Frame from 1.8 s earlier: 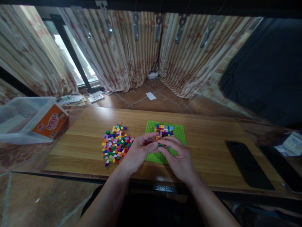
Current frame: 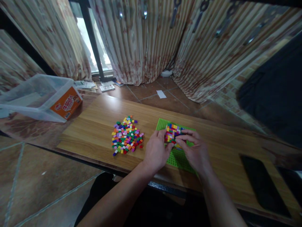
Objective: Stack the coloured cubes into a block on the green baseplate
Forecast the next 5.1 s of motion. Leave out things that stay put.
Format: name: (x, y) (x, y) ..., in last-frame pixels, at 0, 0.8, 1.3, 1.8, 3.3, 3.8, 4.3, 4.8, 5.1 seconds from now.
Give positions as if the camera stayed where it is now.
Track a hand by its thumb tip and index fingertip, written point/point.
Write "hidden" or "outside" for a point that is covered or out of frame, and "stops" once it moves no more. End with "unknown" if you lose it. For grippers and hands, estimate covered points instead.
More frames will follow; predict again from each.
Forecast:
red cube: (141, 146) (141, 146) (141, 146) (141, 146) (142, 147) (147, 147) (181, 142) (176, 141) (177, 142)
left hand: (171, 143)/(167, 132) (171, 144)/(167, 132) (172, 143)/(167, 132) (172, 143)/(167, 132) (134, 121)/(132, 115) (140, 123)/(139, 119) (164, 142)/(163, 132) (167, 145)/(167, 129) (167, 146)/(166, 129)
right hand: (176, 138)/(175, 139) (179, 139)/(176, 138) (177, 138)/(177, 136) (176, 138)/(177, 136) (144, 150)/(140, 149) (145, 147)/(142, 149) (184, 141)/(178, 140) (179, 140)/(175, 141) (180, 141)/(178, 141)

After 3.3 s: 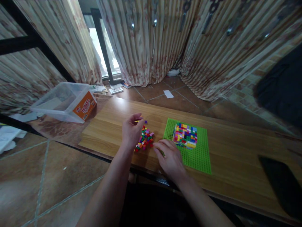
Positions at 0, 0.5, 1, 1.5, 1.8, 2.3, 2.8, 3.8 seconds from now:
red cube: (153, 145) (157, 146) (192, 141) (186, 140) (188, 141) (187, 140) (187, 141) hidden
left hand: (145, 121)/(143, 115) (151, 122)/(149, 118) (174, 141)/(173, 131) (177, 144)/(176, 128) (177, 144)/(176, 128) (177, 145)/(176, 129) (174, 146)/(175, 129) (141, 122)/(140, 113)
right hand: (155, 148)/(151, 147) (156, 145)/(153, 147) (195, 140)/(189, 139) (190, 139)/(185, 140) (191, 139)/(188, 139) (189, 137)/(193, 140) (188, 137)/(193, 139) (153, 142)/(151, 140)

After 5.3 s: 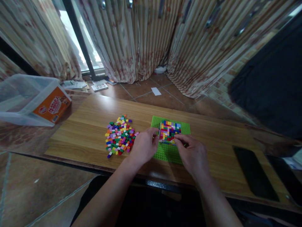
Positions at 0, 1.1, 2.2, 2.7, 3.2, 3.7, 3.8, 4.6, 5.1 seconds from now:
small toy cube: hidden hidden hidden hidden (138, 147) (177, 137) (178, 137) (176, 135) hidden
left hand: (157, 137)/(160, 134) (157, 139)/(161, 134) (126, 120)/(126, 114) (121, 118)/(122, 113) (127, 120)/(128, 115) (150, 132)/(155, 129) (152, 134)/(157, 130) stops
right hand: (176, 138)/(172, 138) (175, 135)/(178, 139) (139, 149)/(133, 149) (126, 151)/(129, 151) (142, 146)/(136, 149) (180, 138)/(175, 137) (181, 138)/(175, 137) (179, 139)/(174, 133) (181, 133)/(182, 130)

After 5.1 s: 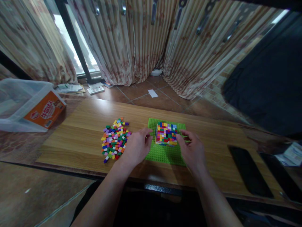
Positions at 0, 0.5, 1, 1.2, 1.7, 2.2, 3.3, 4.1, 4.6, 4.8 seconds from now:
red cube: hidden hidden hidden hidden hidden (133, 136) (166, 141) stops
left hand: (150, 137)/(153, 133) (148, 136)/(152, 133) (139, 133)/(144, 130) (127, 124)/(129, 119) (119, 123)/(120, 118) (117, 122)/(117, 118) (148, 137)/(152, 134) (150, 139)/(155, 137) (154, 143)/(159, 135) (153, 142)/(158, 134)
right hand: (178, 134)/(179, 132) (174, 135)/(176, 130) (183, 133)/(181, 128) (165, 138)/(160, 134) (138, 140)/(132, 136) (135, 138)/(131, 139) (170, 141)/(168, 142) stops

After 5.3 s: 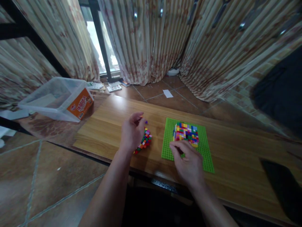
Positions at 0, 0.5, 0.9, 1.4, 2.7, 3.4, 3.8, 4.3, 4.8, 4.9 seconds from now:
small toy cube: hidden hidden hidden (151, 145) (190, 142) (194, 141) hidden hidden hidden hidden
left hand: (146, 120)/(145, 114) (142, 119)/(142, 115) (142, 119)/(142, 115) (144, 121)/(144, 117) (150, 124)/(151, 121) (150, 125)/(152, 122) (132, 117)/(131, 112) (127, 115)/(126, 110) (130, 117)/(129, 112) (130, 117)/(130, 112)
right hand: (173, 146)/(169, 147) (155, 142)/(149, 138) (151, 143)/(147, 144) (153, 145)/(150, 148) (192, 143)/(190, 144) (193, 140)/(193, 144) (192, 140)/(194, 145) (195, 138)/(195, 142) (159, 144)/(154, 145) (157, 143)/(152, 143)

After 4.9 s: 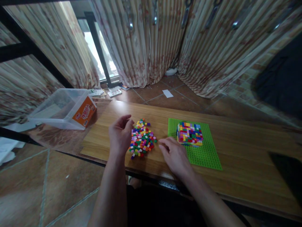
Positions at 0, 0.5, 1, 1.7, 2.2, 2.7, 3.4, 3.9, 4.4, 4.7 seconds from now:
pink cube: hidden (155, 139) (187, 140) (197, 140) (201, 139) (200, 140) hidden hidden hidden hidden
left hand: (134, 121)/(133, 116) (135, 121)/(134, 116) (140, 122)/(137, 116) (143, 121)/(140, 117) (142, 122)/(141, 117) (142, 122)/(140, 117) (140, 122)/(139, 118) (137, 123)/(136, 118) stops
right hand: (161, 144)/(157, 144) (156, 142)/(154, 143) (188, 142)/(185, 141) (199, 141)/(196, 141) (201, 138)/(200, 141) (197, 137)/(200, 141) (174, 147)/(172, 149) (152, 153)/(148, 150) (151, 151)/(149, 152) (149, 153)/(146, 150)

